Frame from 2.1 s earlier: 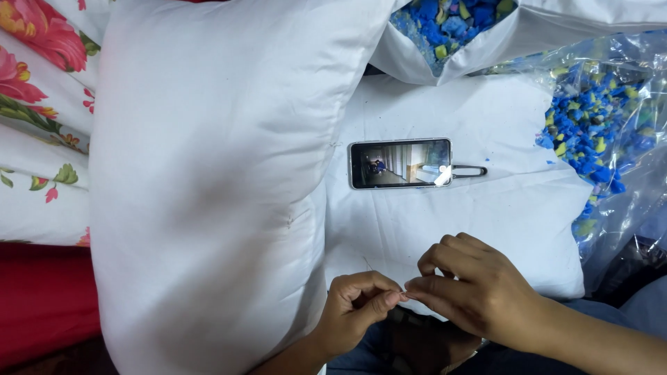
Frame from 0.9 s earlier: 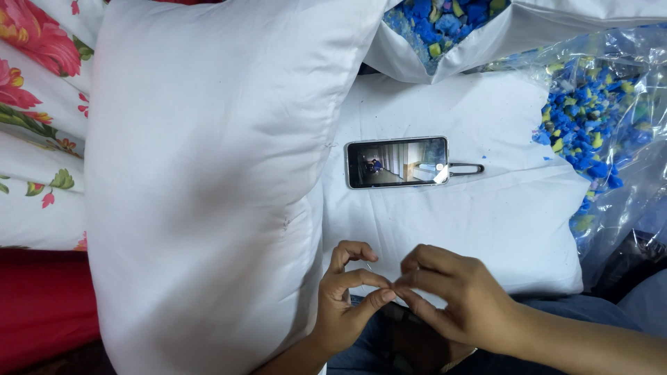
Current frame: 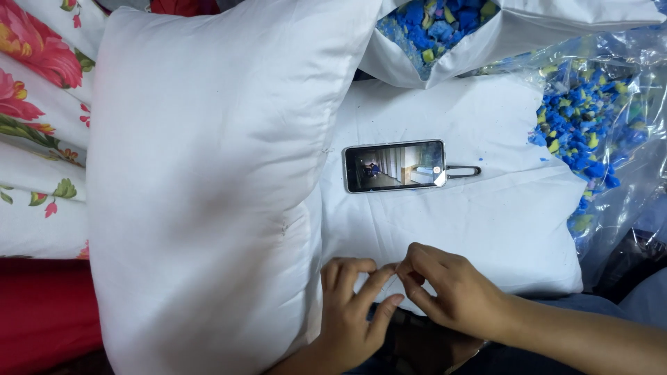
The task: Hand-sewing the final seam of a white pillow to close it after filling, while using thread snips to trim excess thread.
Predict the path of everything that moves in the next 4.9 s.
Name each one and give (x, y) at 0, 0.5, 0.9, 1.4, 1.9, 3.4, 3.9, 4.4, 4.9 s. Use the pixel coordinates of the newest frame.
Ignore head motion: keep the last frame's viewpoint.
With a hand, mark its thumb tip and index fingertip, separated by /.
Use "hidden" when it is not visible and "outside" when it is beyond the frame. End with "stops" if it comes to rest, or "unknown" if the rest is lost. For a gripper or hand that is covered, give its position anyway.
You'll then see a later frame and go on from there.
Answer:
sewing needle with white thread: (395, 270) (409, 294) (395, 294) (392, 297) (392, 285) (395, 303) (390, 294) (407, 290) (408, 286)
left hand: (401, 296)/(396, 270) (412, 345)/(396, 275) (393, 307)/(395, 294) (396, 305)/(389, 304) (394, 300)/(392, 298) (393, 305)/(389, 303) (387, 295)/(386, 298) (393, 302)/(410, 293) (429, 355)/(403, 278)
right hand: (406, 286)/(404, 280) (418, 307)/(426, 307) (403, 308)/(397, 303) (402, 302)/(397, 304) (405, 298)/(407, 298) (417, 310)/(412, 305) (399, 296)/(399, 295) (428, 297)/(422, 295) (423, 304)/(430, 306)

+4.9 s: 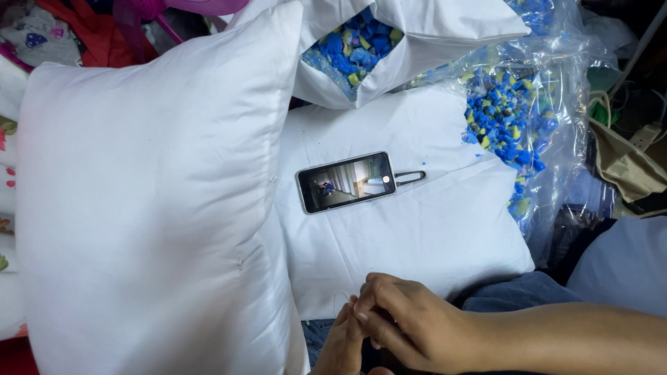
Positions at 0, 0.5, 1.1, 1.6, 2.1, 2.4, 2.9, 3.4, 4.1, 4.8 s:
sewing needle with white thread: (353, 306) (355, 314) (348, 295) (341, 321) (349, 316) (355, 301) (360, 289) (360, 260) (334, 294) (261, 353)
left hand: (386, 370)/(352, 298) (400, 356)/(367, 303) (379, 321)/(346, 292) (347, 332)/(336, 321) (329, 316)/(342, 312) (341, 296)/(347, 294) (348, 299)/(347, 290) (351, 305)/(348, 300) (331, 302)/(335, 294) outside
right hand: (364, 322)/(369, 322) (362, 319)/(364, 318) (359, 299)/(350, 296) (349, 317)/(349, 328) (353, 315)/(346, 320) (364, 305)/(355, 306) (372, 289)/(370, 291) (371, 266)/(363, 269) (345, 310)/(340, 308) (402, 249)/(395, 247)

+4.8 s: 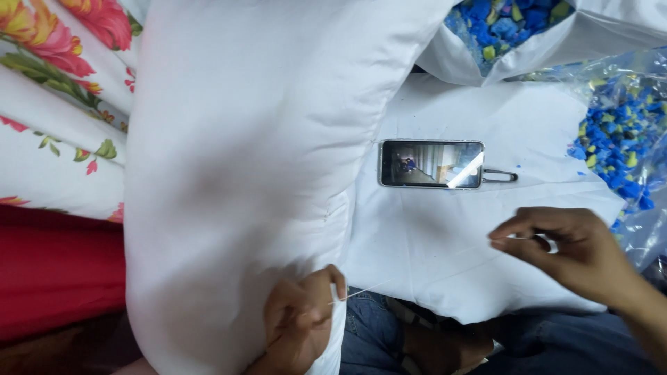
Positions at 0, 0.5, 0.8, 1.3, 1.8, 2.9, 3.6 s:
sewing needle with white thread: (340, 300) (340, 296) (339, 294) (372, 289) (324, 260) (307, 212) (309, 222)
left hand: (313, 313)/(312, 312) (158, 352)/(166, 343) (320, 294)/(327, 293) (373, 286)/(375, 286) (321, 268)/(313, 262) (294, 235)/(280, 208) (282, 242)/(288, 231)
right hand: (502, 248)/(494, 243) (607, 212)/(603, 202) (562, 259)/(557, 226) (403, 329)/(390, 313) (339, 253)/(333, 250) (335, 208)/(313, 203) (336, 210)/(311, 212)

